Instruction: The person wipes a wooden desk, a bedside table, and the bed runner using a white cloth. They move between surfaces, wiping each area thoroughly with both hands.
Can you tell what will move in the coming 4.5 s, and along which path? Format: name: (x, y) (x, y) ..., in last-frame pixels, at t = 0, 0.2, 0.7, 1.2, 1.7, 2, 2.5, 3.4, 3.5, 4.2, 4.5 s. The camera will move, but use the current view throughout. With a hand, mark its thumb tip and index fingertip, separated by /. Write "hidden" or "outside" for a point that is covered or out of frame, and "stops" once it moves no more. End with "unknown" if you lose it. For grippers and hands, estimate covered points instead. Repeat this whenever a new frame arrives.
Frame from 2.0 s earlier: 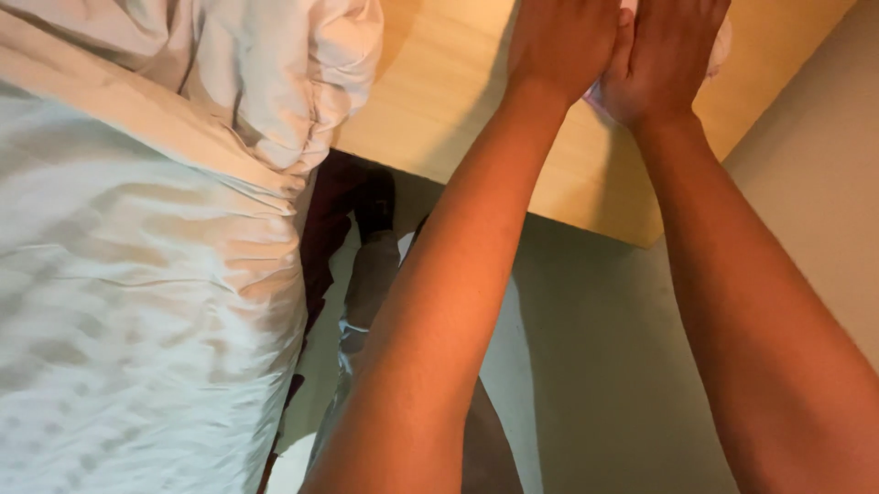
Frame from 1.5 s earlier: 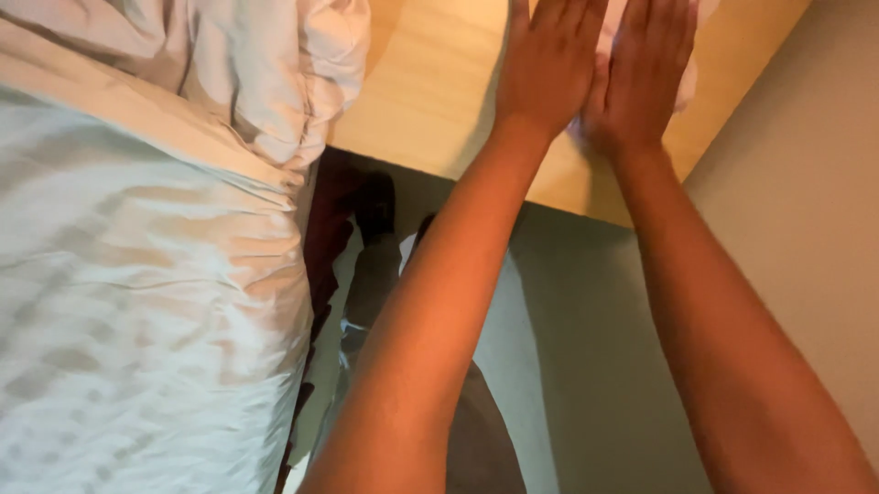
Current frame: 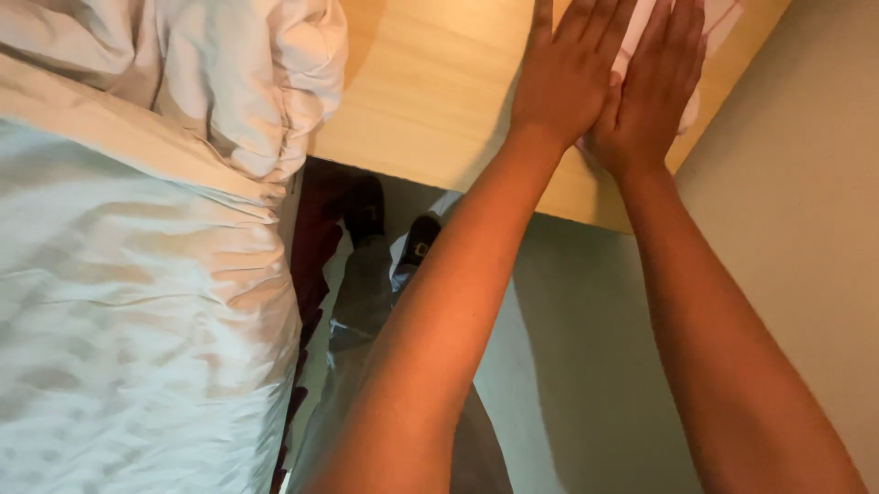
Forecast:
white cloth with red grid lines: (643, 58) (645, 62) (685, 31) (707, 40) (696, 44) (720, 23) (742, 18) (694, 75) (700, 67) (655, 138) (654, 136)
left hand: (617, 68)/outside (612, 72)/outside (659, 45)/outside unknown
right hand: (617, 67)/(667, 5) (615, 70)/(666, 5) (657, 43)/outside (686, 54)/(721, 7) (664, 64)/(718, 6) (693, 48)/outside (697, 72)/(754, 8) (659, 108)/(711, 51) (667, 99)/(719, 41) (625, 170)/(673, 126) (624, 168)/(673, 125)

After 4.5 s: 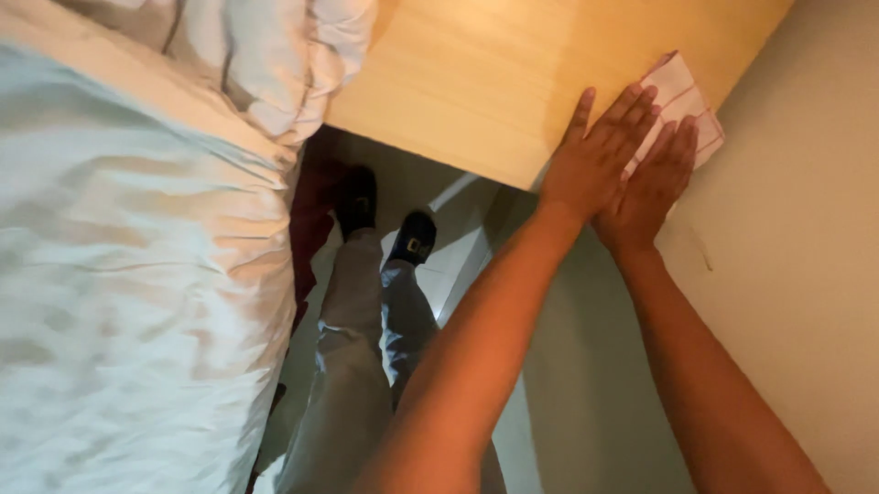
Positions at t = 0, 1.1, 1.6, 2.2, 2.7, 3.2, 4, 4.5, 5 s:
white cloth with red grid lines: (652, 134) (562, 86) (541, 74) (529, 32) (462, 80) (458, 27) (422, 65) (422, 54) (425, 2)
left hand: (630, 162)/(657, 102) (534, 109)/(541, 32) (514, 96)/(516, 20) (508, 47)/outside (443, 115)/(431, 39) (436, 58)/outside (401, 103)/(377, 18) (392, 115)/(364, 31) (394, 49)/outside
right hand: (622, 164)/(672, 123) (533, 114)/(575, 51) (514, 106)/(551, 39) (504, 47)/outside (439, 123)/(468, 52) (429, 60)/outside (396, 100)/(424, 22) (390, 86)/(419, 4) unknown

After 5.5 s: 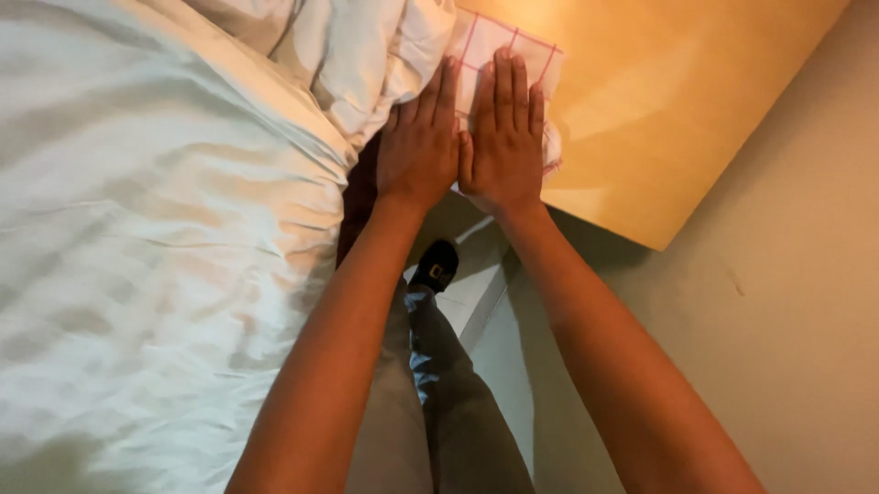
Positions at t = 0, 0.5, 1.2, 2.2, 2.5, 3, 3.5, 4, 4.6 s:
white cloth with red grid lines: (488, 99) (496, 112) (526, 138) (575, 113) (568, 140) (566, 146) (592, 119) (590, 164) (645, 148)
left hand: (458, 127)/(448, 58) (470, 120)/(463, 63) (501, 148)/(494, 94) (559, 121)/(561, 57) (548, 154)/(550, 95) (546, 159)/(547, 100) (572, 120)/(569, 61) (570, 178)/(573, 119) (622, 163)/(633, 101)
right hand: (463, 128)/(493, 62) (474, 133)/(502, 77) (501, 160)/(532, 107) (558, 134)/(590, 74) (551, 163)/(582, 112) (547, 168)/(580, 117) (570, 126)/(606, 72) (573, 181)/(609, 134) (627, 168)/(667, 122)

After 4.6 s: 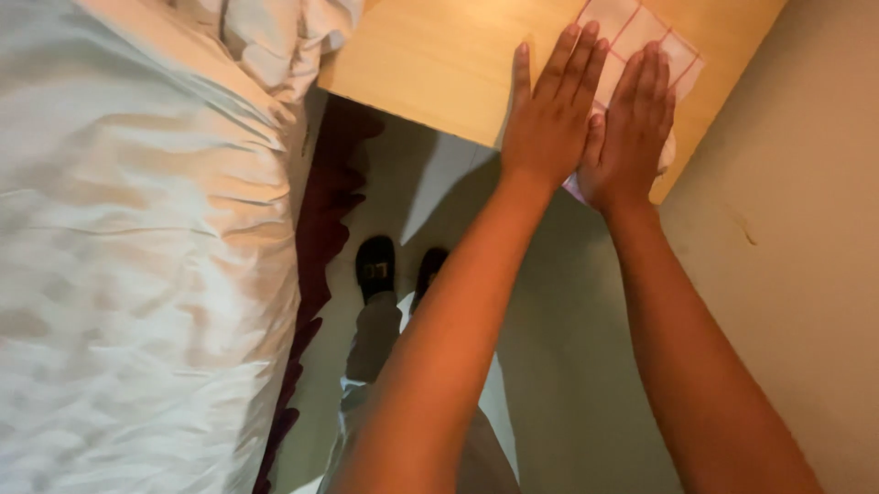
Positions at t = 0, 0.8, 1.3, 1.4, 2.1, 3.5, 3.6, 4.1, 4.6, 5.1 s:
white cloth with red grid lines: (618, 89) (586, 152) (581, 140) (584, 138) (618, 108) hidden hidden hidden hidden outside
left hand: (595, 111)/(600, 35) (557, 189)/(559, 112) (542, 144)/(564, 97) (545, 144)/(565, 98) (559, 101)/(576, 21) unknown
right hand: (599, 113)/(640, 53) (553, 201)/(596, 144) (574, 184)/(611, 130) (581, 176)/(610, 124) (673, 149)/(680, 61) unknown

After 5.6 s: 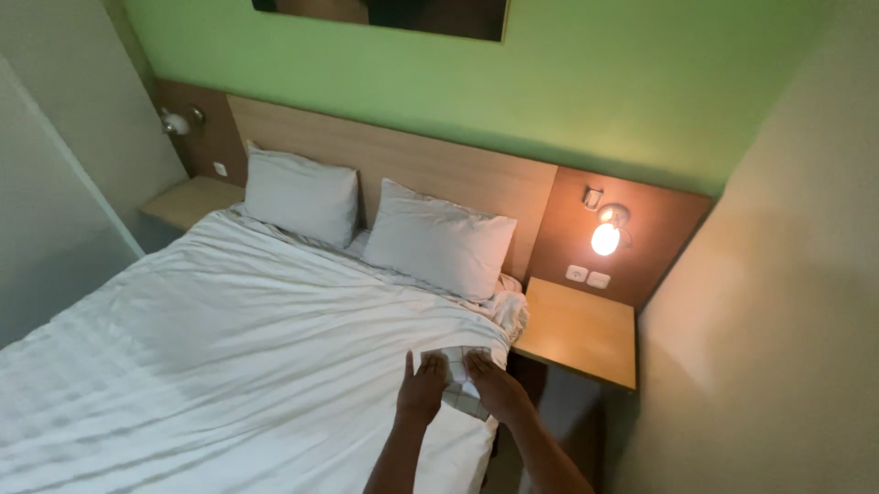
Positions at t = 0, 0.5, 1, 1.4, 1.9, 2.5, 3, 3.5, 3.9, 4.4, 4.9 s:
white cloth with red grid lines: (457, 377) (446, 406) (442, 483) outside outside outside outside outside outside outside outside
left hand: (446, 384)/(441, 357) (434, 410)/(428, 379) (430, 490)/(421, 453) outside outside outside outside outside outside outside outside
right hand: (484, 385)/(466, 359) (475, 413)/(455, 383) (471, 489)/(450, 456) outside outside outside outside outside outside outside outside

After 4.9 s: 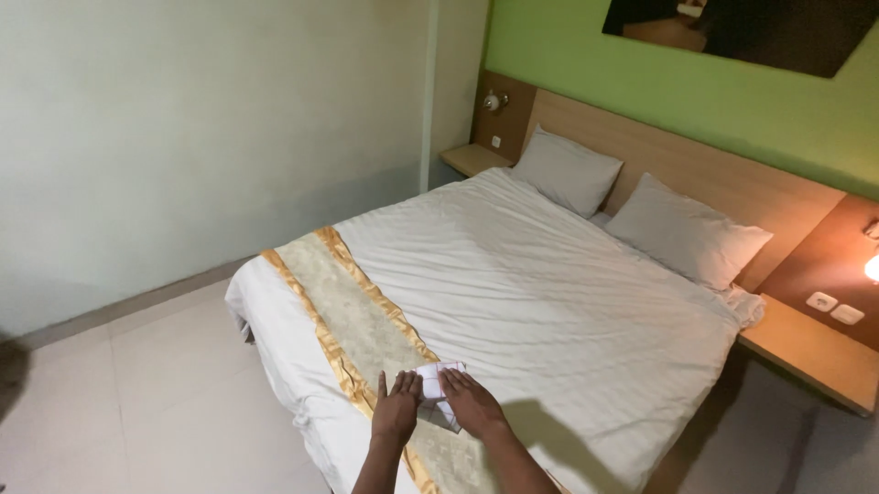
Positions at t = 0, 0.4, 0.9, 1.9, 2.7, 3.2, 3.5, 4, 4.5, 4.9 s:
white cloth with red grid lines: (435, 391) (376, 373) (350, 356) (376, 326) (362, 408) (361, 381) (361, 376) (353, 367) (333, 369) (331, 368)
left hand: (415, 399)/(416, 377) (359, 380)/(363, 359) (330, 366)/(334, 345) (359, 331)/(365, 316) (353, 401)/(351, 386) (358, 392)/(354, 371) (354, 385)/(352, 367) (347, 374)/(344, 358) (330, 374)/(324, 361) (328, 375)/(322, 361)
right hand: (454, 397)/(442, 375) (392, 382)/(388, 356) (370, 362)/(360, 342) (392, 332)/(386, 316) (374, 419)/(373, 409) (373, 392)/(369, 373) (372, 382)/(369, 366) (367, 373)/(358, 356) (345, 371)/(338, 357) (345, 369)/(337, 356)

